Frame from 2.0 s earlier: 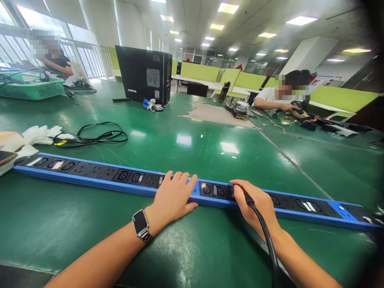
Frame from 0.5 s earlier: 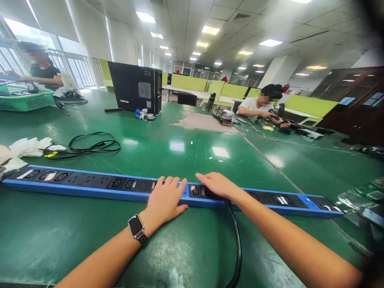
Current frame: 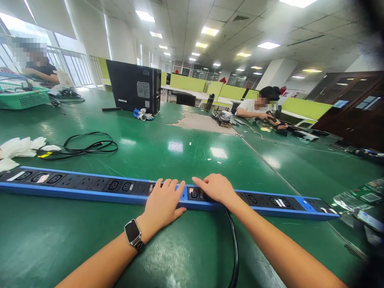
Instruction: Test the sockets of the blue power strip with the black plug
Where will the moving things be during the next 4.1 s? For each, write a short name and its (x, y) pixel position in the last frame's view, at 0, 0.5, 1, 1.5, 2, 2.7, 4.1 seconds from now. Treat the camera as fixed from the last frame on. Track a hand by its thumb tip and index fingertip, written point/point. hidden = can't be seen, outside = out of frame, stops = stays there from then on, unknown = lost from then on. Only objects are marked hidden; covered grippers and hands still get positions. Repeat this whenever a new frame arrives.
black plug with thick cable: (213, 196) (217, 195) (221, 196) stops
right hand: (193, 177)/(205, 193) (207, 173)/(205, 185) (212, 200)/(217, 184) (209, 191)/(214, 190) (210, 191)/(214, 188) stops

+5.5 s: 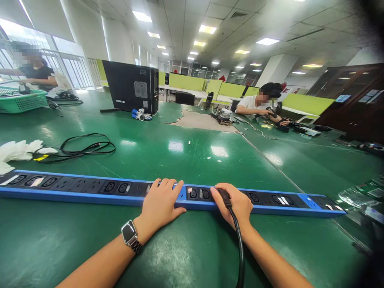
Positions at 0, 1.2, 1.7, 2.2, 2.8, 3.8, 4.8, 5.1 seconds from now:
long blue power strip: (182, 194) (181, 194) (181, 191) (182, 182) (181, 177) stops
black plug with thick cable: (223, 195) (222, 197) (222, 193) (218, 183) (215, 178) (216, 178) (195, 186) (191, 182)
left hand: (185, 208)/(183, 183) (184, 208)/(183, 182) (187, 207)/(183, 180) (187, 194)/(183, 171) (186, 190)/(182, 169) (185, 188)/(182, 171) (187, 190)/(192, 178) (186, 185)/(188, 174)
right hand: (213, 189)/(215, 189) (211, 190)/(223, 197) (211, 187)/(223, 195) (209, 177)/(218, 184) (206, 174)/(216, 180) (207, 173)/(216, 181) (180, 188)/(193, 187) (180, 190)/(189, 182)

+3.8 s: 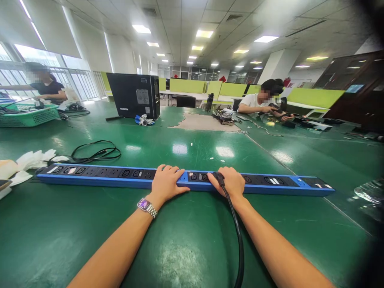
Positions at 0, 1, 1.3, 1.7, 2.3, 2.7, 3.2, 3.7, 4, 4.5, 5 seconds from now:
black plug with thick cable: (219, 178) (198, 186) (194, 183) (169, 171) (183, 173) (184, 176) (183, 177) (183, 181) (183, 176) (201, 170) (225, 175)
left hand: (189, 189)/(185, 172) (191, 190)/(195, 178) (189, 186)/(190, 175) (173, 171)/(170, 165) (180, 176)/(183, 166) (181, 178)/(186, 169) (182, 183)/(186, 170) (177, 183)/(183, 168) (177, 181)/(182, 163) (186, 185)/(181, 164) (187, 186)/(182, 165)
right hand: (210, 173)/(219, 181) (183, 189)/(197, 187) (184, 191)/(193, 183) (195, 182)/(200, 181) (195, 181)/(197, 183) (195, 181)/(197, 183) (186, 187)/(183, 173) (182, 187)/(180, 176) (181, 177)/(184, 171) (198, 169)/(201, 163) (217, 171)/(216, 170)

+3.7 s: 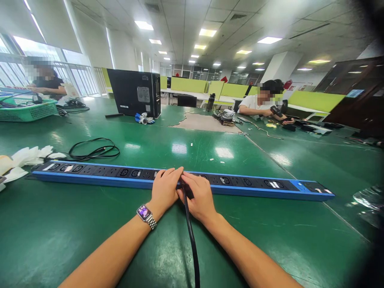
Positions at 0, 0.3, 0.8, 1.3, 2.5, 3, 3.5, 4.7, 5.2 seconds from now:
black plug with thick cable: (182, 182) (183, 177) (201, 172) (224, 177) (218, 180) (206, 181) (174, 173) (183, 177) (196, 184)
left hand: (176, 184)/(183, 169) (175, 182)/(181, 164) (185, 186)/(180, 164) (186, 187)/(181, 166) (185, 187)/(182, 167) (195, 195)/(195, 174) (179, 174)/(178, 168) (179, 179)/(185, 171) (193, 189)/(195, 179)
right hand: (181, 188)/(180, 177) (180, 178)/(183, 172) (198, 170)/(201, 165) (217, 172)/(216, 171) (213, 181)/(217, 178) (203, 187)/(206, 177) (205, 186)/(201, 181) (204, 187)/(200, 187) (193, 198)/(196, 177)

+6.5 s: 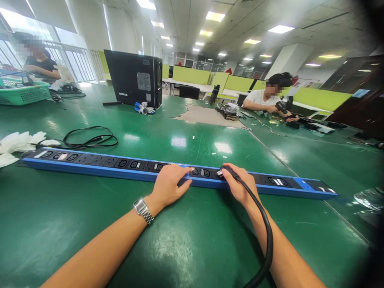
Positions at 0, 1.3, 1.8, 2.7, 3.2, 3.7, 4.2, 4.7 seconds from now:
black plug with thick cable: (227, 171) (220, 175) (239, 169) (181, 169) (184, 170) (185, 172) (200, 178) (228, 171)
left hand: (189, 180)/(192, 171) (190, 182)/(193, 174) (190, 182)/(193, 173) (184, 171)/(183, 162) (187, 180)/(186, 164) (182, 173)/(185, 164) (197, 186)/(199, 173) (191, 179)/(191, 169)
right hand: (223, 170)/(221, 166) (214, 177)/(219, 167) (229, 170)/(229, 166) (211, 181)/(209, 177) (209, 181)/(207, 179) (210, 180)/(207, 178) (200, 193)/(204, 173) (237, 172)/(231, 169)

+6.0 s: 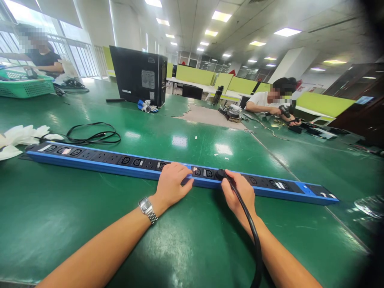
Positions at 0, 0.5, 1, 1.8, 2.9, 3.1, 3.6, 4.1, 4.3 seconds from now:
left hand: (192, 178)/(192, 176) (191, 179)/(191, 176) (191, 179)/(192, 175) (191, 182)/(194, 170) (191, 183)/(194, 170) (190, 182)/(194, 170) (185, 170)/(179, 163) stops
right hand: (225, 179)/(224, 172) (223, 185)/(224, 173) (222, 192)/(220, 180) (223, 180)/(228, 170) (233, 183)/(224, 174) (222, 167)/(221, 172) (202, 163)/(210, 174) (205, 156)/(209, 170) (223, 156)/(215, 164)

